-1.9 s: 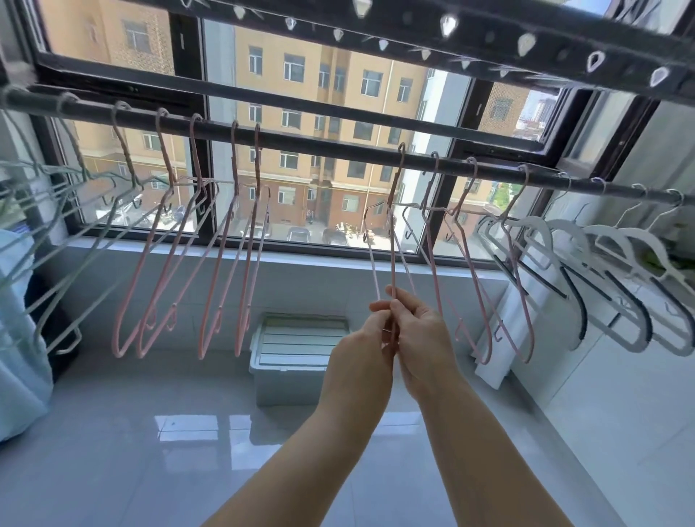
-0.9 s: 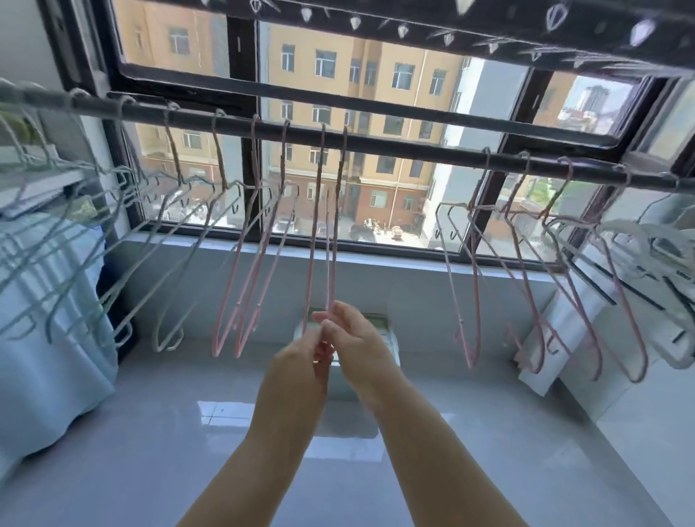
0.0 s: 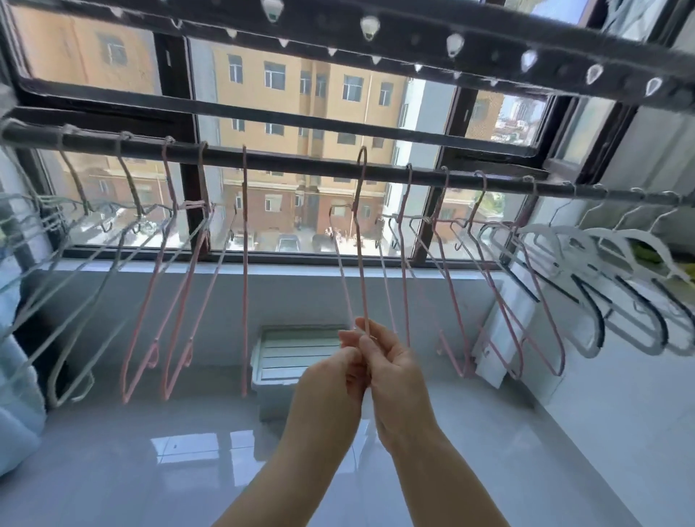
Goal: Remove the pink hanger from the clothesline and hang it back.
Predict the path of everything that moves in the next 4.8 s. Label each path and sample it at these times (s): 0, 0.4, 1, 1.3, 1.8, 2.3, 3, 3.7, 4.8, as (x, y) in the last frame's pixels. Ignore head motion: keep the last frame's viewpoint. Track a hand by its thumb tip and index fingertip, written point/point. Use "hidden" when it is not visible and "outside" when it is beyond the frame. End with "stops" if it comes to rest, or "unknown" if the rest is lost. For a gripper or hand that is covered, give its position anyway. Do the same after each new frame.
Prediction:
pink hanger: (155, 293) (155, 293) (155, 293) (155, 293) (155, 293) (155, 293) (155, 293) (155, 293) (161, 276)
pink hanger: (195, 293) (195, 293) (195, 293) (195, 293) (195, 293) (195, 293) (196, 276) (237, 282) (230, 285)
pink hanger: (245, 283) (245, 283) (245, 283) (234, 282) (273, 280) (276, 279) (284, 286) stops
pink hanger: (352, 277) (347, 285) (336, 285) stops
left hand: (364, 362)/(378, 366) (360, 363)/(374, 359) (249, 381)/(225, 338) (212, 390)/(202, 348) (183, 363)/(175, 324) (181, 364)/(176, 324) (186, 376)/(195, 339) (225, 372)/(232, 329) (127, 383)/(137, 350)
right hand: (359, 336)/(351, 320) (353, 337)/(346, 321) (254, 321)/(263, 288) (223, 296)/(223, 283) (277, 289)/(271, 270) (282, 289)/(273, 271) (175, 323)/(185, 296) (223, 318)/(227, 292) (141, 317)/(135, 292)

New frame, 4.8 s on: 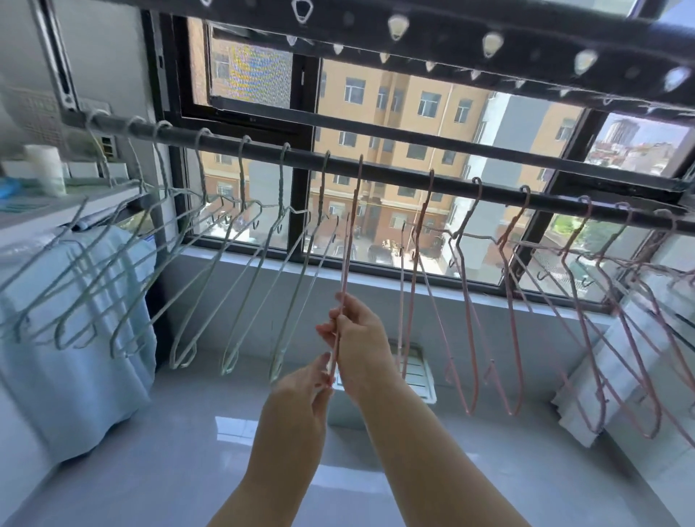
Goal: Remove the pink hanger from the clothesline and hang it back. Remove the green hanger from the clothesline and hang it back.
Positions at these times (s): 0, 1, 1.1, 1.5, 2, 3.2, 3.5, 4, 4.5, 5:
pink hanger: (345, 283) (365, 295) stops
green hanger: (303, 288) (303, 288) (312, 275) (311, 274) (311, 283) stops
green hanger: (258, 283) (258, 283) (258, 283) (258, 283) (258, 283) (279, 273) (270, 273) (274, 278) stops
green hanger: (212, 277) (212, 277) (212, 277) (212, 277) (212, 277) (212, 277) (212, 277) (212, 277) (238, 258) (247, 263)
left hand: (334, 379)/(340, 350) (268, 355)/(263, 315) (274, 376)/(271, 334) (275, 379)/(288, 369) (250, 352)/(249, 322) (239, 361)/(252, 340) (233, 361)/(245, 341) (182, 347)/(177, 304) (197, 349)/(216, 322) (218, 364)/(229, 343)
right hand: (336, 319)/(328, 295) (297, 303)/(320, 271) (282, 313)/(301, 290) (292, 319)/(282, 303) (285, 307)/(316, 284) (259, 316)/(265, 285) (252, 315)/(258, 282) (210, 280)/(239, 245) (223, 301)/(205, 287) (216, 290)/(249, 264)

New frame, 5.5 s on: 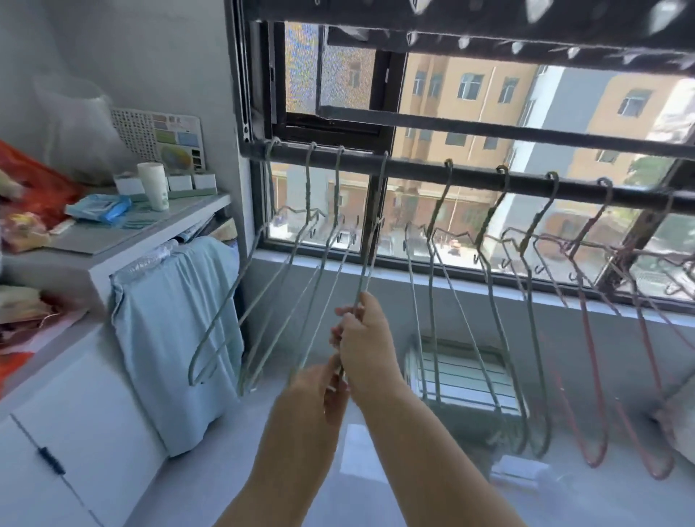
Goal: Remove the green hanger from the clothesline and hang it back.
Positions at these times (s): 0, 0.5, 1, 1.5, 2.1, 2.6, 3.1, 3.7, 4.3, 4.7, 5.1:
green hanger: (363, 288) (361, 283) (322, 291) stops
green hanger: (321, 293) (321, 293) (321, 293) (324, 278) (325, 279) (299, 281) (255, 270) stops
green hanger: (282, 293) (282, 293) (282, 293) (282, 293) (282, 293) (282, 293) (282, 293) (293, 272) (284, 274) (274, 274) (278, 277)
left hand: (346, 381)/(360, 385) (364, 397)/(371, 371) (301, 337)/(295, 293) (317, 361)/(335, 337) (329, 355)/(339, 322) (317, 354)/(326, 321) (259, 331)/(261, 291) (276, 342)/(297, 307) (278, 350)/(299, 324) (272, 351)/(293, 320) (287, 322)/(284, 274)
right hand: (346, 316)/(340, 301) (366, 316)/(354, 291) (343, 281)/(371, 251) (326, 298)/(329, 269) (342, 303)/(346, 267) (329, 300)/(334, 264) (269, 277)/(290, 248) (288, 295)/(302, 248) (282, 298)/(293, 257) (273, 295)/(292, 249) (314, 309)/(345, 282)

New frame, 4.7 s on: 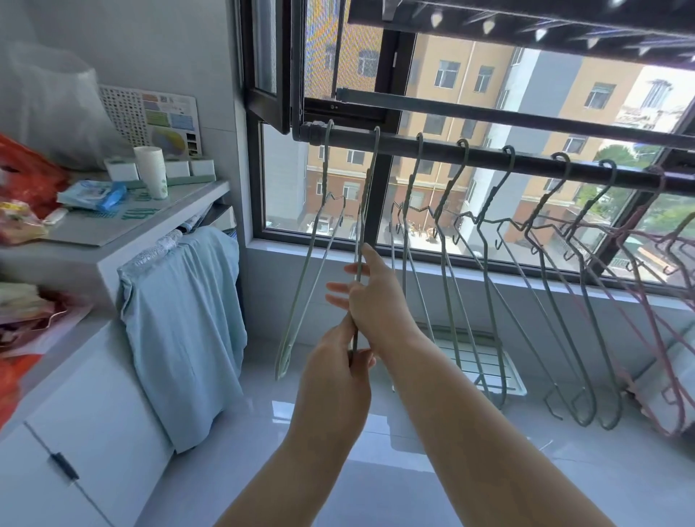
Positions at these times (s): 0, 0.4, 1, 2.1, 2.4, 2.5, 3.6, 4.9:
green hanger: (548, 306) (548, 306) (548, 306) (548, 306) (548, 306) (548, 306) (548, 306) (557, 291)
green hanger: (483, 299) (483, 299) (483, 299) (483, 299) (483, 299) (483, 299) (506, 280) (522, 289)
green hanger: (450, 291) (450, 291) (450, 291) (458, 277) (462, 278) (464, 277) (463, 289) (463, 289)
green hanger: (401, 266) (401, 266) (415, 269) (408, 283) stops
green hanger: (359, 266) (371, 275) stops
left hand: (360, 346)/(379, 313) (388, 316)/(382, 267) (407, 303)/(413, 308) (461, 322)/(481, 310) (471, 320)/(460, 284) (473, 321)/(463, 291) (520, 307)/(514, 295) (591, 335)/(611, 320)
right hand: (347, 288)/(358, 240) (389, 302)/(412, 273) (399, 317)/(385, 300) (460, 359)/(450, 316) (466, 356)/(457, 312) (465, 357)/(464, 310) (515, 346)/(496, 333) (609, 366)/(601, 319)

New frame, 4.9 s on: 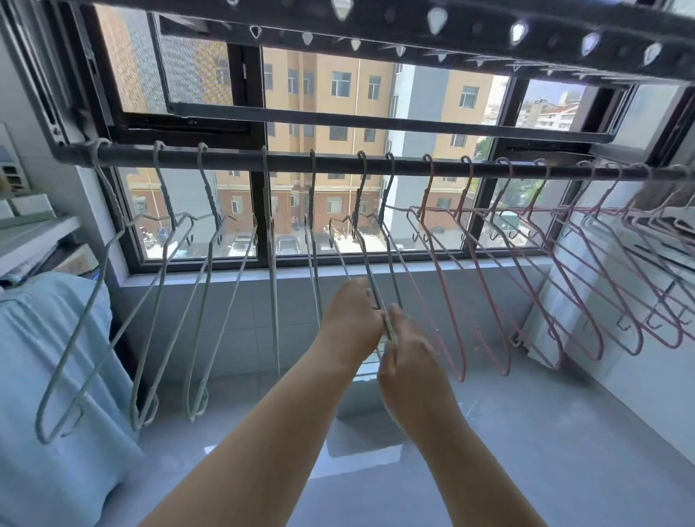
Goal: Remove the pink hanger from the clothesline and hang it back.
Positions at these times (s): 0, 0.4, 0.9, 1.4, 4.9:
pink hanger: (430, 280) (430, 280) (430, 280) (427, 278) (452, 287)
green hanger: (389, 266) (385, 267) (391, 280) (397, 293) (397, 293)
left hand: (383, 313)/(390, 296) (420, 285)/(405, 257) unknown
right hand: (392, 339)/(386, 297) (395, 327)/(395, 328) unknown

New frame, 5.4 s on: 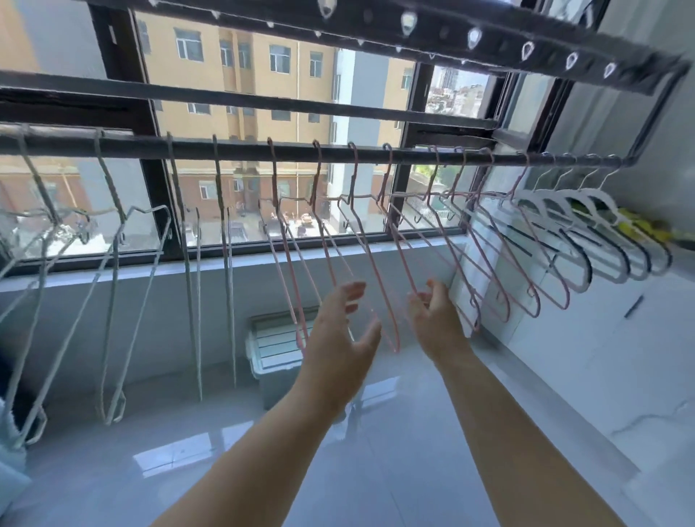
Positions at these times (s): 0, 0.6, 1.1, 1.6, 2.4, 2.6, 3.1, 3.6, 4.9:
pink hanger: (397, 259) (414, 257) (404, 260) stops
pink hanger: (472, 250) (472, 250) (472, 250) (472, 250) (472, 250) (472, 250) (465, 242) (464, 243) (495, 250)
pink hanger: (502, 250) (502, 250) (502, 250) (502, 250) (502, 250) (502, 250) (502, 250) (502, 250) (518, 236)
left hand: (382, 321)/(373, 282) (450, 282)/(423, 259) (444, 276)/(422, 263) (458, 270)/(445, 262) (463, 271)/(444, 249) (492, 250)/(484, 225) (491, 268)/(485, 258) (489, 267)/(479, 254) (543, 259)/(540, 251)
right hand: (411, 291)/(421, 278) (431, 278)/(419, 280) (422, 292)/(409, 283) (458, 297)/(453, 276) (471, 285)/(457, 270) (501, 276)/(501, 257) (491, 282)/(470, 277) (491, 282)/(465, 276) (546, 263)/(543, 267)

